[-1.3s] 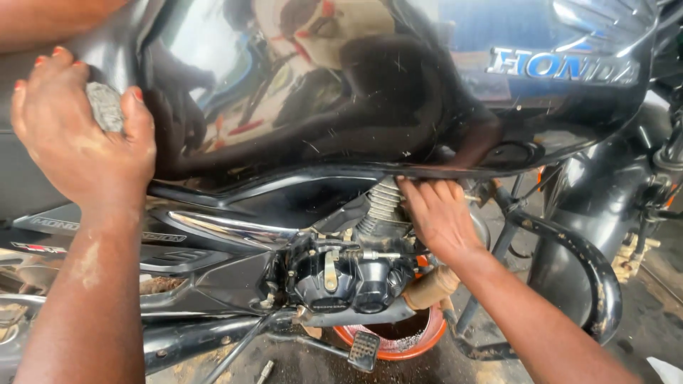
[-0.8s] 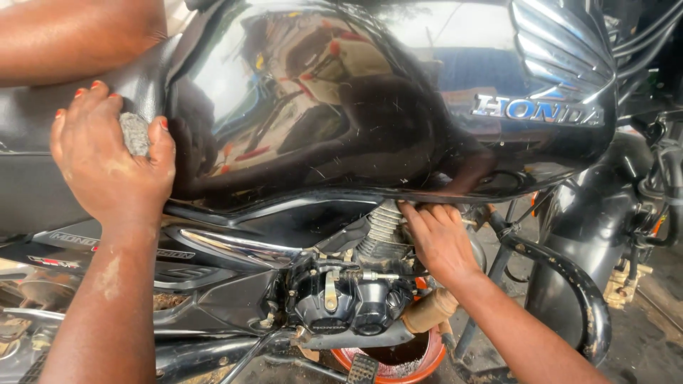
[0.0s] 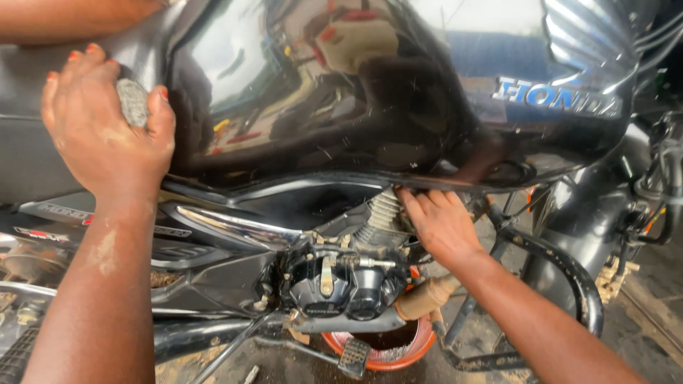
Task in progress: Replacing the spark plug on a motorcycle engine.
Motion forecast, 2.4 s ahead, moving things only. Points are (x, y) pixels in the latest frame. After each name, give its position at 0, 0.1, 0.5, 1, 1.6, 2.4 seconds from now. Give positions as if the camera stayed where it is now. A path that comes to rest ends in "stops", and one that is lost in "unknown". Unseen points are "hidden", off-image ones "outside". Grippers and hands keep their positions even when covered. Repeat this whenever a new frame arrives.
grey stone: (131, 101) (129, 105) (124, 104) (132, 108) (137, 109) (138, 115)

